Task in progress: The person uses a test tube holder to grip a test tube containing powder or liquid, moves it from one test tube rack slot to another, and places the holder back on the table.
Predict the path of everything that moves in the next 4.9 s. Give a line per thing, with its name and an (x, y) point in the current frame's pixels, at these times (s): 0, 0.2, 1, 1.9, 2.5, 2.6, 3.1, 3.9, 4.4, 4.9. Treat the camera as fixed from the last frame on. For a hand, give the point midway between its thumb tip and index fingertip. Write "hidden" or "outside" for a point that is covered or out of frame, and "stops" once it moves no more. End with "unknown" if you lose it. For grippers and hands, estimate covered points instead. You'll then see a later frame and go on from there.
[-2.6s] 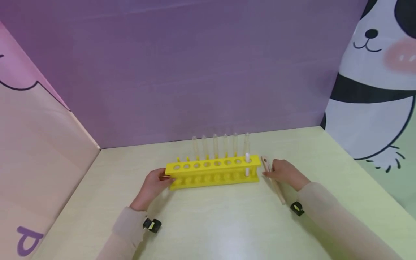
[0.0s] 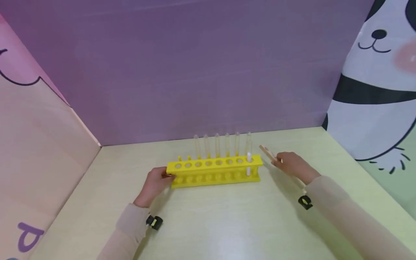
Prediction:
wooden test tube holder: (273, 158) (274, 154) (283, 148) (279, 141) (271, 137) (271, 138) (268, 139) (264, 141) (263, 142) (263, 145)
right hand: (275, 164) (277, 160) (286, 150) (286, 147) (278, 143) (277, 143) (275, 145) (272, 147) (272, 148) (271, 150)

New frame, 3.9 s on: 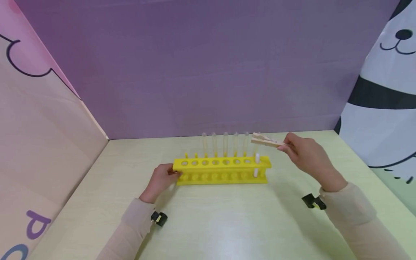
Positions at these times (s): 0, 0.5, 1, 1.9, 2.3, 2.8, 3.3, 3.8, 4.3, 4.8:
wooden test tube holder: (274, 143) (273, 144) (273, 147) (271, 152) (271, 155) (270, 158) (270, 160) stops
right hand: (282, 149) (282, 150) (281, 152) (280, 157) (279, 160) (278, 164) (278, 166) stops

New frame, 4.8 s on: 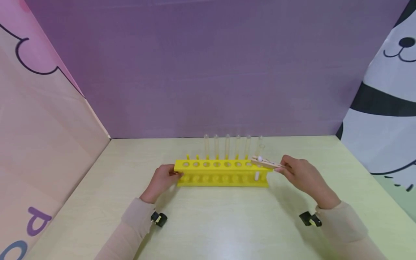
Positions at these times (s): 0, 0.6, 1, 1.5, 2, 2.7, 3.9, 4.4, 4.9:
wooden test tube holder: (272, 165) (272, 164) (272, 162) (273, 162) (273, 161) (273, 159) (275, 154) (276, 152) (276, 151)
glass test tube with white powder: (259, 160) (259, 160) (259, 159) (260, 158) (260, 156) (260, 155) (263, 150) (263, 148) (264, 147)
right hand: (280, 172) (279, 171) (280, 169) (280, 168) (280, 167) (281, 166) (282, 160) stops

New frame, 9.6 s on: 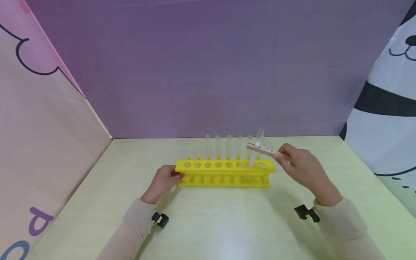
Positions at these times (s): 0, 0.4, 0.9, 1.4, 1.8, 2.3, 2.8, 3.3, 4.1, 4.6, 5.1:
wooden test tube holder: (269, 152) (269, 153) (268, 157) (267, 160) (265, 162) (264, 163) stops
glass test tube with white powder: (257, 147) (257, 148) (256, 152) (255, 155) (253, 157) (252, 158) (251, 160) stops
right hand: (276, 158) (276, 159) (276, 162) (274, 165) (273, 167) (272, 169) (271, 170) stops

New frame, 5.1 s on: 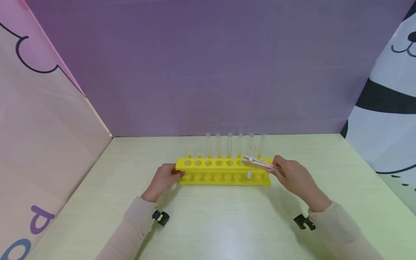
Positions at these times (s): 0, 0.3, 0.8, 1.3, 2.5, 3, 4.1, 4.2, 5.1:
wooden test tube holder: (263, 163) (263, 163) (263, 162) (263, 159) (264, 153) (264, 152) (269, 150) (269, 150) (272, 151)
right hand: (271, 171) (271, 171) (272, 168) (272, 166) (273, 160) (273, 158) (277, 158) (277, 158) (280, 158)

